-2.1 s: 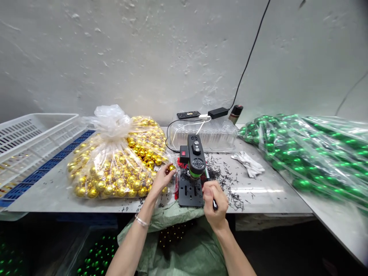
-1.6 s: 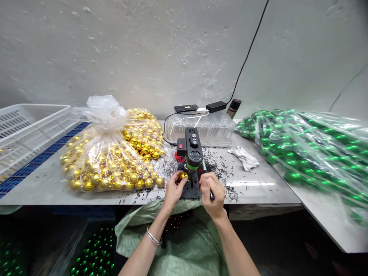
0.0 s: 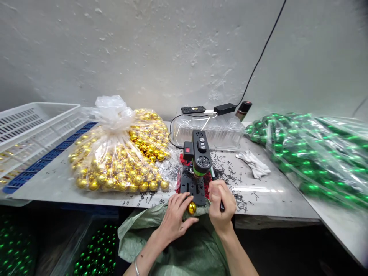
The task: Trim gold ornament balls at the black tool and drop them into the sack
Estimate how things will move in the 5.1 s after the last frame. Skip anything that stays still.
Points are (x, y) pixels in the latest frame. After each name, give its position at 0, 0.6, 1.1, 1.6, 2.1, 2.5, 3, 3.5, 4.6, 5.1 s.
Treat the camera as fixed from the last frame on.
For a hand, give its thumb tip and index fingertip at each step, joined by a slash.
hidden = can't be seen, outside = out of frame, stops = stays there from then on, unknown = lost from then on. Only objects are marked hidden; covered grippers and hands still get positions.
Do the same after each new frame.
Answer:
gold ornament ball: (164, 186) (167, 181) (169, 177) (183, 178) (193, 184) (194, 184) (194, 186) (190, 240) hidden hidden
gold ornament ball: hidden hidden hidden (167, 170) (167, 170) (167, 170) (167, 170) (167, 168) (192, 184) (194, 184)
black-handled tool lever: (220, 200) (218, 202) (217, 202) (217, 202) (216, 202) (213, 204) (213, 203) (219, 199) (221, 199) (218, 202)
left hand: (193, 214)/(193, 196) (161, 183)/(163, 181) (172, 179)/(172, 173) (183, 175)/(184, 170) (193, 187)/(192, 179) (194, 187)/(193, 180) (195, 187)/(193, 180) (171, 173)/(170, 167) (191, 187)/(191, 180) (193, 188)/(193, 180)
right hand: (214, 189)/(209, 199) (213, 191)/(208, 202) (212, 191)/(207, 202) (212, 191)/(207, 201) (212, 192)/(206, 201) (209, 198)/(205, 205) (210, 195)/(204, 203) (213, 188)/(208, 199) (215, 186)/(210, 197) (212, 192)/(207, 202)

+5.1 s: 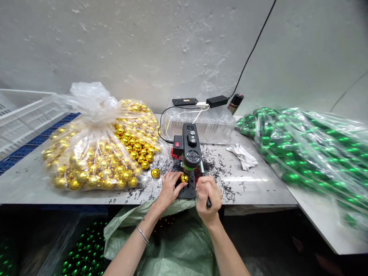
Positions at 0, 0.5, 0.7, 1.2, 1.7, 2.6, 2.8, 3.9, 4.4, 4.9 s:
gold ornament ball: (185, 179) (185, 178) (185, 179) (181, 194) (178, 209) hidden hidden hidden hidden hidden
gold ornament ball: (155, 173) (155, 173) (155, 173) (155, 173) (163, 174) (182, 180) (184, 179) (185, 178) (181, 193) (181, 202)
black-handled tool lever: (208, 196) (203, 198) (200, 198) (211, 192) (210, 193) (209, 196) (208, 196) (202, 197) (213, 192) (209, 195)
left hand: (185, 182)/(184, 174) (184, 182)/(184, 175) (185, 181)/(184, 174) (178, 189)/(173, 176) (168, 171)/(168, 164) (184, 181)/(184, 174) (185, 181)/(184, 173) (187, 182)/(185, 174) (181, 192)/(179, 176) (153, 165)/(154, 160)
right hand: (202, 187)/(197, 197) (200, 194)/(194, 200) (198, 194)/(193, 199) (204, 177)/(200, 192) (203, 181)/(200, 195) (202, 184)/(197, 194) (201, 185)/(197, 195) (198, 194)/(193, 199) (205, 178)/(201, 192) (203, 182)/(199, 194)

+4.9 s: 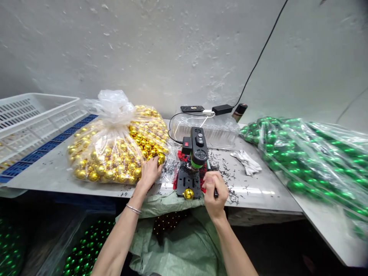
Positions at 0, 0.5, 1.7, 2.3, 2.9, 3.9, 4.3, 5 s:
gold ornament ball: hidden (181, 171) (190, 179) (190, 178) (185, 194) hidden hidden hidden
gold ornament ball: hidden hidden (165, 157) (165, 157) (165, 157) (185, 177) (189, 178) (191, 179)
black-handled tool lever: (214, 189) (213, 189) (209, 194) (207, 194) (216, 187) (213, 189) (213, 190) (208, 193)
left hand: (161, 165)/(162, 160) (184, 171)/(182, 166) (192, 182)/(191, 175) (192, 182)/(191, 175) (189, 195)/(186, 177) (187, 179)/(189, 172) (190, 181)/(189, 175) (192, 182)/(191, 175)
right hand: (209, 178)/(205, 188) (208, 179)/(205, 190) (205, 186)/(201, 194) (203, 189)/(198, 194) (210, 173)/(206, 185) (208, 180)/(203, 189) (208, 180)/(203, 189) (205, 189)/(200, 194)

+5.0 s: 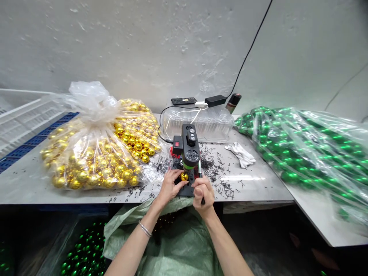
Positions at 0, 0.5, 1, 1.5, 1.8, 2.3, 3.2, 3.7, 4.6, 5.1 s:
gold ornament ball: hidden hidden hidden hidden (156, 159) (179, 175) (185, 176) (182, 183) hidden hidden
gold ornament ball: hidden hidden hidden hidden hidden hidden hidden hidden (155, 160) (181, 175)
black-handled tool lever: (202, 194) (202, 194) (213, 182) (207, 190) (206, 190) (206, 191) (202, 194) (210, 188) (206, 192) (206, 193)
left hand: (186, 180)/(185, 173) (186, 179)/(185, 172) (184, 187)/(183, 177) (146, 161)/(150, 158) (160, 164)/(160, 157) (181, 176)/(181, 171) (185, 180)/(184, 172) (184, 189)/(184, 179) (163, 160)/(162, 155) (183, 179)/(182, 171)
right hand: (199, 189)/(194, 195) (196, 189)/(191, 193) (205, 171)/(202, 185) (201, 179)/(196, 188) (201, 180)/(196, 190) (200, 182)/(196, 191) (198, 190)/(193, 195) (203, 178)/(198, 188) (201, 183)/(196, 191) (200, 183)/(195, 192)

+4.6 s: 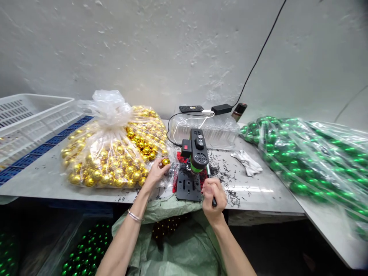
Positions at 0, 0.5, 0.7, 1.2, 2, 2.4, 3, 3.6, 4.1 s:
gold ornament ball: (165, 162) (188, 178) (191, 180) (191, 180) (185, 198) (175, 253) hidden hidden hidden
gold ornament ball: hidden hidden hidden hidden hidden hidden (181, 174) (190, 182) (190, 180)
black-handled tool lever: (213, 195) (213, 196) (212, 196) (209, 198) (218, 192) (214, 194) (215, 194) (214, 196) (205, 197)
left hand: (170, 164)/(169, 159) (189, 183)/(188, 175) (192, 184)/(190, 177) (192, 185)/(190, 177) (186, 193)/(184, 179) (158, 159)/(161, 154) (184, 175)/(180, 172) (191, 184)/(189, 177) (191, 185)/(190, 178)
right hand: (208, 186)/(203, 194) (208, 186)/(203, 195) (207, 187)/(203, 196) (206, 193)/(201, 199) (211, 179)/(208, 192) (208, 183)/(204, 194) (210, 184)/(205, 193) (208, 187)/(204, 197) (204, 195)/(199, 199)

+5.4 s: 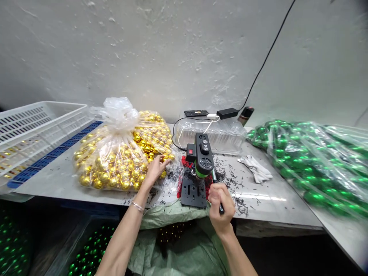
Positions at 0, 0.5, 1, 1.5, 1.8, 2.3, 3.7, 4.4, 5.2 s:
gold ornament ball: (162, 159) (181, 181) (191, 185) (195, 187) (195, 187) (194, 187) hidden hidden hidden
gold ornament ball: hidden hidden hidden hidden hidden hidden (187, 179) (192, 185) (195, 186)
black-handled tool lever: (220, 202) (221, 202) (221, 201) (219, 204) (215, 205) (211, 206) (228, 193) (224, 199) (215, 205)
left hand: (169, 160)/(167, 159) (187, 181)/(185, 176) (193, 189)/(191, 181) (196, 190)/(195, 182) (196, 191)/(195, 182) (195, 190)/(194, 181) (189, 180)/(188, 175) (194, 189)/(193, 181) (196, 190)/(195, 182)
right hand: (215, 192)/(210, 201) (215, 190)/(211, 202) (214, 191)/(210, 201) (212, 195)/(209, 205) (211, 200)/(205, 205) (209, 201)/(204, 206) (220, 179)/(216, 194) (217, 185)/(212, 198) (211, 200)/(206, 205)

